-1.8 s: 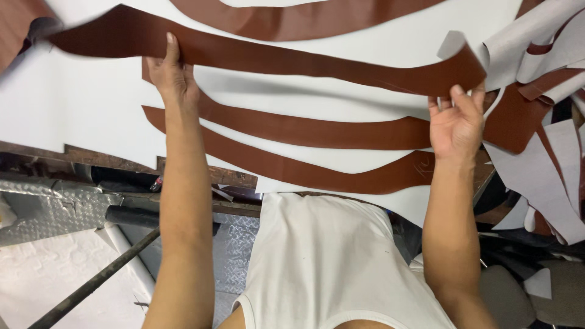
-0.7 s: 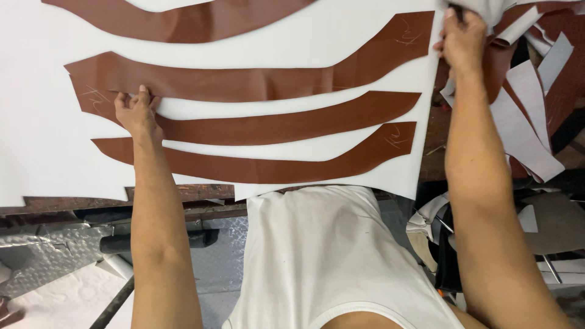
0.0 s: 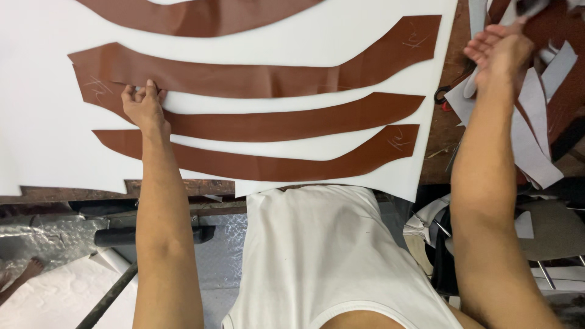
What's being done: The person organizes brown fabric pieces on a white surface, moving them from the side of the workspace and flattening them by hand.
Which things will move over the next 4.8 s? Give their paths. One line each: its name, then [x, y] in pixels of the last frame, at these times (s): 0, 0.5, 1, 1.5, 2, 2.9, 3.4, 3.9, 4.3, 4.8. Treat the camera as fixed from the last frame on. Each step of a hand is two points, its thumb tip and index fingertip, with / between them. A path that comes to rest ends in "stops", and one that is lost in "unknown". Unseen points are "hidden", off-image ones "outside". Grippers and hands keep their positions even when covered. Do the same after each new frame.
curved brown leather strip: [265, 80] [279, 91] [269, 93] [282, 92] [284, 94] [191, 54] [167, 43] [182, 41] [282, 73] [282, 73]
gray-backed leather offcut: [530, 7] [494, 12] stops
left hand: [151, 83]/[135, 82] [206, 88]/[201, 90] [212, 91]/[202, 89] [213, 96]/[190, 88] [211, 90]/[189, 87] [94, 21]/[84, 22] [90, 21]/[79, 9] [97, 16]/[81, 2] [197, 60]/[175, 28] [275, 82]/[271, 60]
right hand: [520, 22]/[491, 29] [440, 59]/[451, 60] [438, 64]/[446, 61] [436, 60]/[442, 62] [435, 66]/[452, 56] [333, 78]/[340, 63] [308, 84]/[322, 55] [288, 96]/[297, 66] [343, 69]/[363, 41] [437, 30]/[442, 24]

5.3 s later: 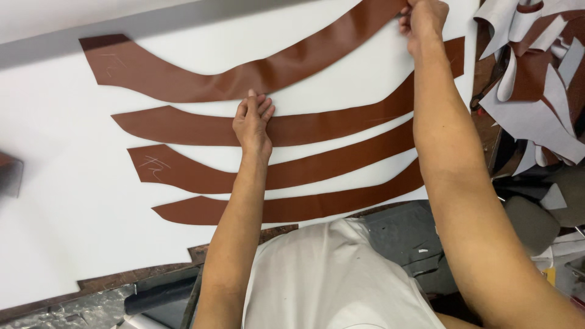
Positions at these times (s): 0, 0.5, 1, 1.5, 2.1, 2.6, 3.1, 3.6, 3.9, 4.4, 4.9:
curved brown leather strip: [265, 74] [282, 83] [285, 73] [278, 78] [273, 76] [273, 76] [317, 60] [312, 65] [309, 69] [291, 81] [293, 81]
left hand: [252, 93]/[257, 95] [264, 101]/[266, 106] [213, 82]/[201, 87] [139, 89]/[113, 79] [200, 95]/[167, 78] [201, 96]/[170, 81] [153, 78]/[127, 77] [133, 77]/[120, 73] [142, 79]/[122, 78] [167, 91]/[156, 84] [164, 90]/[147, 88]
right hand: outside/[409, 3] [427, 28]/[426, 35] [447, 13]/[447, 23] [458, 22]/[457, 29] [405, 40]/[406, 49] [403, 42]/[404, 50] [471, 3]/[471, 10] [476, 10]/[477, 13] [474, 8]/[479, 11] [469, 28]/[467, 33] [464, 32]/[474, 32]

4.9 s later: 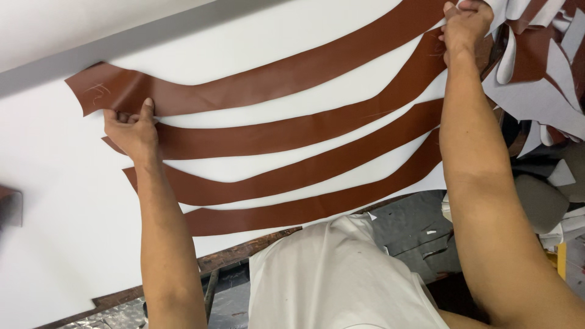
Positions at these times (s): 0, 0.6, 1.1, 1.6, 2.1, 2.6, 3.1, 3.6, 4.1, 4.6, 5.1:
curved brown leather strip: [279, 78] [295, 66] [282, 61] [294, 41] [294, 41] [294, 41] [294, 41] [294, 41] [294, 41] [326, 30] [318, 31]
left hand: [149, 103]/[131, 102] [122, 95]/[80, 105] [128, 104]/[81, 102] [189, 90]/[168, 67] [130, 66]/[104, 50] [244, 105]/[216, 81] [306, 158]/[290, 136] [303, 162]/[280, 147] [288, 125]/[277, 117] [305, 79]/[309, 53] [297, 70]/[300, 53]
right hand: [448, 9]/[459, 8] [345, 48]/[353, 15] [268, 89]/[261, 65] [263, 91]/[260, 63] [263, 95]/[262, 68] [273, 93]/[269, 65] [340, 123]/[341, 96] [404, 116]/[411, 89] [474, 37]/[472, 32] outside outside

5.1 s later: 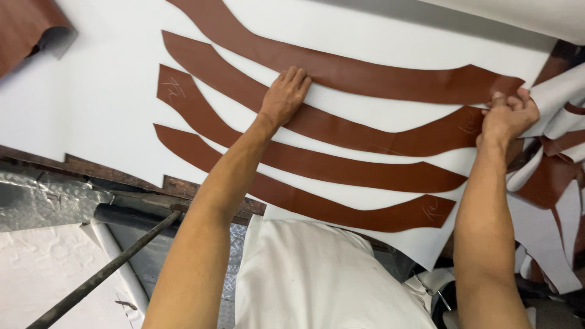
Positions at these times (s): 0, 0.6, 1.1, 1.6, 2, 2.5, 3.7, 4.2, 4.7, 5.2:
curved brown leather strip: [338, 73] [333, 73] [321, 77] [303, 41] stops
left hand: [297, 89]/[306, 77] [299, 89]/[305, 80] [314, 98]/[320, 79] [358, 122]/[369, 94] [342, 143]/[352, 118] [319, 165]/[323, 143] [322, 164]/[329, 143] [320, 166]/[326, 144] [329, 160]/[336, 136] [249, 154]/[250, 134]
right hand: [500, 97]/[520, 90] [498, 93]/[525, 85] [498, 101]/[520, 97] [468, 108]/[476, 104] [496, 174]/[503, 167] [453, 152]/[469, 143] outside outside [544, 210]/[557, 209] [445, 172]/[463, 154]

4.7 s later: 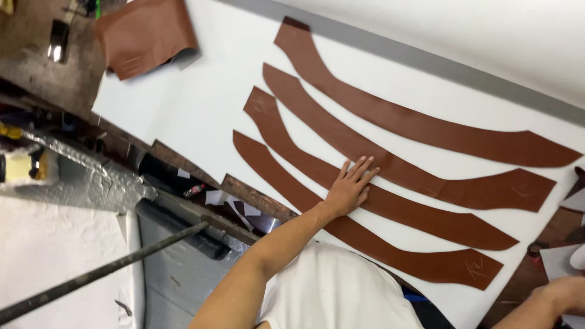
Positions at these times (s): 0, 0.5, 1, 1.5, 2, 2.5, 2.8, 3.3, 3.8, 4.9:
large brown leather panel: [146, 37] [146, 37] [146, 37] [146, 37] [146, 37] [146, 37] [145, 34] outside [147, 87] [159, 91]
left hand: [366, 190]/[377, 169] [295, 170]/[301, 152] [240, 160]/[245, 145] [195, 141]/[195, 129] [135, 107]/[131, 91] [126, 94]/[130, 87] [101, 65]/[109, 72] outside [93, 105]/[98, 113] [112, 102]/[112, 98]
right hand: [584, 283]/outside [479, 222]/[500, 206] [305, 170]/[311, 156] [264, 131]/[264, 116] [191, 94]/[200, 79] [190, 67]/[198, 61] [173, 41]/[176, 28] outside [148, 132]/[147, 126] [204, 92]/[209, 83]

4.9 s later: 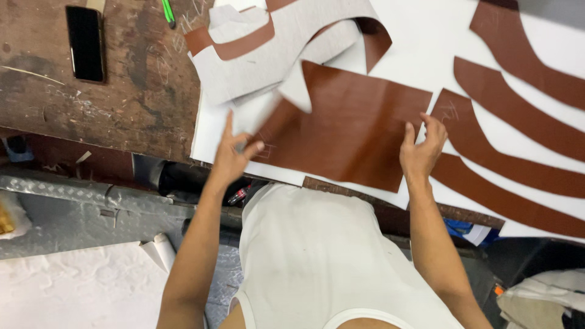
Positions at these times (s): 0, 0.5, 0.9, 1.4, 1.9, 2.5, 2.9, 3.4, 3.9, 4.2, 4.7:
large brown leather panel: [338, 128] [342, 157] [342, 157] [342, 157] [342, 157] [342, 157] [349, 121] [350, 122] [347, 121] [321, 103] [306, 93]
bundle of gray-backed brown leather pieces: [279, 46] [290, 54] [255, 61] [84, 14] [151, 17] [158, 20] stops
left hand: [259, 146]/[252, 139] [307, 133]/[274, 92] [327, 111]/[278, 70] [202, 34]/[155, 17] [109, 35]/[102, 7] [277, 148]/[249, 117] [298, 180]/[296, 134] [294, 171]/[293, 141] [283, 150]/[281, 146] [219, 81]/[217, 83] [207, 94]/[201, 86]
right hand: [407, 127]/[419, 116] [361, 27]/[374, 20] [310, 58]/[314, 44] [119, 51]/[104, 9] [157, 108]/[174, 69] [405, 149]/[412, 148] [408, 141]/[419, 138] [408, 140]/[416, 137] [408, 138]/[416, 136] [409, 142]/[417, 139] [406, 143]/[409, 144]

